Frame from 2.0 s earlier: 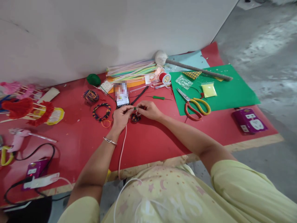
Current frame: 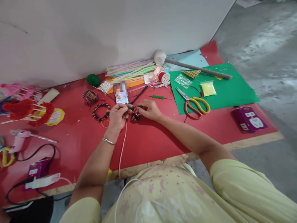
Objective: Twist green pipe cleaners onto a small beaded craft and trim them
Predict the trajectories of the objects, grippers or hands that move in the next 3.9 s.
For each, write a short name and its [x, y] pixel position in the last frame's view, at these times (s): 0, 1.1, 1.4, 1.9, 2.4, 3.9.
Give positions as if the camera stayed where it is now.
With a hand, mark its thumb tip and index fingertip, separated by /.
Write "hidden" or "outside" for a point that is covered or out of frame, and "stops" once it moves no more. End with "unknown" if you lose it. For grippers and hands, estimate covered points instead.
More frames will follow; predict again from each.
left hand: [128, 109]/[126, 108] [134, 110]/[134, 108] [134, 108]/[133, 107] [133, 110]/[133, 108] [132, 110]/[134, 108] [133, 109]/[135, 109]
right hand: [138, 108]/[136, 109] [139, 107]/[135, 101] [137, 111]/[135, 99] [137, 109]/[133, 106] [136, 110]/[134, 103] [136, 110]/[136, 100]

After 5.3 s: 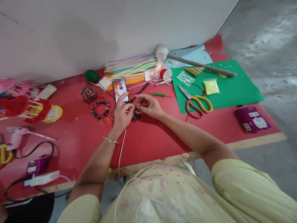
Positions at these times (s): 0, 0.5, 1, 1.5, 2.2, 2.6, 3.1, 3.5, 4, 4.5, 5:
right hand: [137, 107]/[136, 98] [137, 109]/[136, 98] [137, 108]/[135, 98] [137, 107]/[135, 98] [137, 108]/[135, 98] [137, 107]/[135, 98] [137, 108]/[134, 99] [138, 106]/[136, 97] [137, 106]/[134, 104] [137, 107]/[134, 105] [138, 107]/[136, 107]

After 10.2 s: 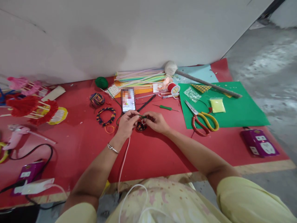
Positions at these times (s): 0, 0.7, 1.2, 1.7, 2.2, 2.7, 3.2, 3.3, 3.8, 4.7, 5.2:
left hand: [140, 117]/[138, 115] [139, 114]/[136, 113] [133, 112]/[130, 110] [139, 120]/[141, 118] [139, 118]/[140, 118] [143, 120]/[143, 120] [144, 120]/[144, 120] [145, 120]/[145, 119] [145, 120]/[142, 116] [139, 115]/[137, 114] [138, 117]/[138, 116]
right hand: [145, 120]/[142, 118] [143, 121]/[142, 120] [142, 120]/[143, 120] [145, 118]/[144, 117] [145, 119]/[144, 108] [146, 115]/[145, 111] [147, 114]/[146, 110] [146, 114]/[146, 110] [144, 118]/[144, 117] [139, 120]/[140, 119] [144, 121]/[144, 121]

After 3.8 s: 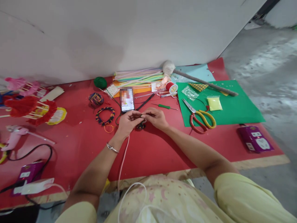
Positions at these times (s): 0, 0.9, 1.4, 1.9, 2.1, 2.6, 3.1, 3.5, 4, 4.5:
green pipe cleaner piece: [142, 116] [139, 115] [138, 116] [137, 117] [140, 119] [144, 120] [133, 116] [135, 114] [134, 115] [132, 117]
left hand: [144, 119]/[141, 114] [137, 114]/[135, 112] [137, 116]/[137, 114] [139, 119]/[136, 114] [142, 122]/[140, 118] [146, 124]/[145, 122] [138, 119]/[138, 113] [137, 117]/[134, 115] [138, 117]/[135, 115] [136, 117]/[131, 117]
right hand: [142, 116]/[142, 115] [138, 118]/[139, 118] [142, 119]/[143, 119] [144, 119]/[143, 118] [143, 119]/[142, 120] [147, 119]/[145, 120] [201, 120]/[201, 113] [198, 124]/[198, 113] stops

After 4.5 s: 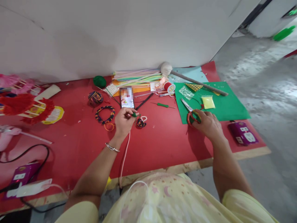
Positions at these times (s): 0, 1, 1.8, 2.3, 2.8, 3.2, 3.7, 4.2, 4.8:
green pipe cleaner piece: [134, 115] [133, 116] [133, 116] [139, 119] [142, 116] [142, 115] [145, 120] stops
scissors with red and yellow handles: [193, 113] [193, 113] [193, 113] [193, 113] [193, 113] [195, 118] [162, 129] stops
left hand: [137, 114]/[133, 115] [134, 114]/[133, 116] [134, 114]/[132, 117] [142, 119]/[137, 120] [144, 116]/[145, 113] [142, 115]/[142, 115] [144, 120]/[146, 121] stops
right hand: [194, 121]/[195, 111] [194, 121]/[193, 112] [194, 121]/[194, 112] [147, 126]/[147, 115] [194, 119]/[196, 111] [190, 124]/[194, 110] [158, 136]/[156, 122] [158, 138]/[155, 124] [158, 139]/[156, 126]

